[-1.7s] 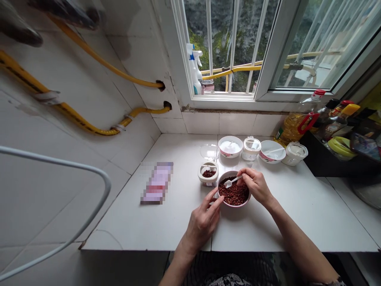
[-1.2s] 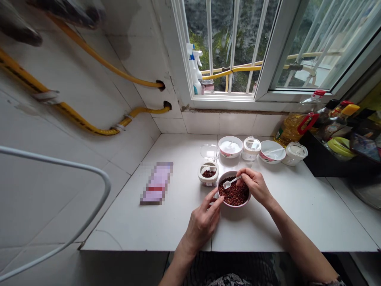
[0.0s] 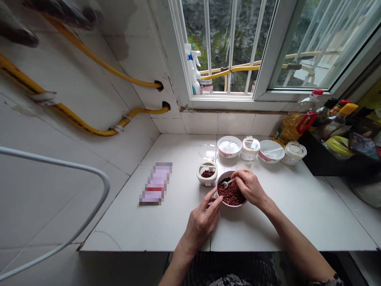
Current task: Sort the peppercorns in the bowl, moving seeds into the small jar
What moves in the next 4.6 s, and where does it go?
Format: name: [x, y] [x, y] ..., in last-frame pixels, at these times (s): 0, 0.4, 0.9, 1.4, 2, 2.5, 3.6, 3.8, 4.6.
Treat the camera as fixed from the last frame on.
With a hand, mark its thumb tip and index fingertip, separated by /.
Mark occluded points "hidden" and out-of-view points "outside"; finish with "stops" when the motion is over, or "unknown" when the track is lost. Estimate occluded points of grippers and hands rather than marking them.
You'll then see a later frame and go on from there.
small white plastic spoon: [229, 182] [231, 181] [231, 181] [230, 181] [228, 169] [228, 171] [229, 180] stops
right hand: [237, 176]/[232, 181] [239, 175]/[234, 179] [240, 173]/[236, 177] [239, 173]/[236, 177] [240, 166]/[236, 168] [240, 170]/[234, 170] [238, 174]/[234, 178] stops

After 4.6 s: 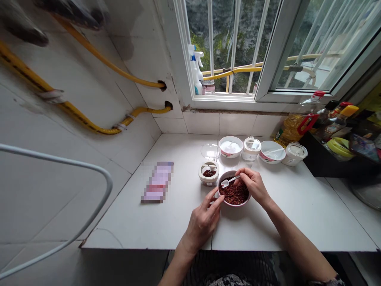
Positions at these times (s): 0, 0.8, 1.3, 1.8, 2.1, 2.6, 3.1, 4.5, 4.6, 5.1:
small white plastic spoon: [230, 180] [231, 173] [232, 180] [232, 180] [233, 180] [229, 167] [234, 176] [232, 175] [231, 168] [232, 176]
right hand: [238, 173]/[235, 176] [242, 170]/[236, 172] [240, 174]/[236, 178] [241, 173]/[238, 178] [242, 173]/[238, 177] [240, 164]/[235, 165] [243, 171]/[238, 174] [242, 168]/[239, 171] [241, 167]/[237, 167] [242, 171]/[236, 174]

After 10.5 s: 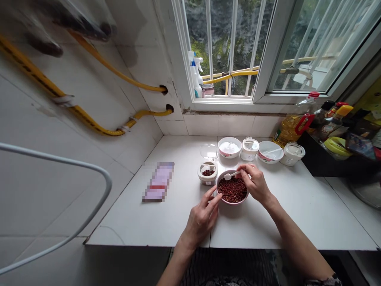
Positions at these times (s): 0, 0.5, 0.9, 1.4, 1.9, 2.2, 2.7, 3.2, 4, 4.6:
small white plastic spoon: [233, 175] [231, 180] [231, 179] [216, 171] [228, 183] [230, 182] [231, 182] [224, 165] [231, 181] [230, 183]
right hand: [240, 169]/[236, 172] [239, 172]/[236, 176] [238, 170]/[236, 173] [225, 172]/[219, 172] [236, 175]/[232, 180] [237, 175]/[234, 181] [238, 174]/[235, 178] [235, 166]/[230, 166] [236, 174]/[234, 180] [234, 176]/[234, 181]

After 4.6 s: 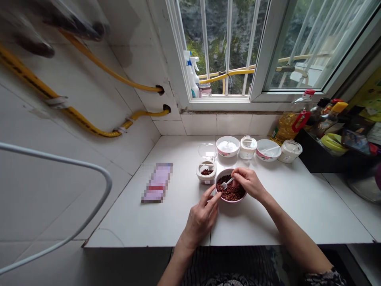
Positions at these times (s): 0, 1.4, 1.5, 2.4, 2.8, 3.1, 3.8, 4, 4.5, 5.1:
small white plastic spoon: [229, 182] [213, 169] [216, 168] [230, 178] stops
right hand: [233, 174]/[233, 180] [224, 170]/[220, 171] [225, 170]/[219, 172] [236, 171]/[234, 176] [237, 171]/[234, 176] [237, 171]/[234, 177] [238, 170]/[236, 173] stops

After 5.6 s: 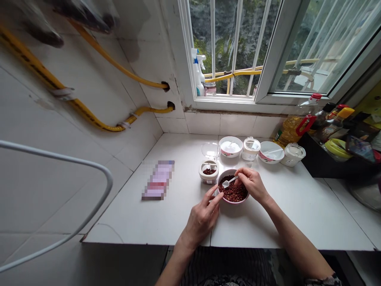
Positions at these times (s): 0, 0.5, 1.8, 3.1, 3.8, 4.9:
small white plastic spoon: [230, 181] [228, 182] [223, 165] [232, 179] [216, 170] [232, 181]
right hand: [237, 173]/[235, 178] [236, 174]/[234, 179] [236, 163]/[231, 164] [240, 170]/[237, 174] [228, 172]/[220, 173] [241, 171]/[239, 175]

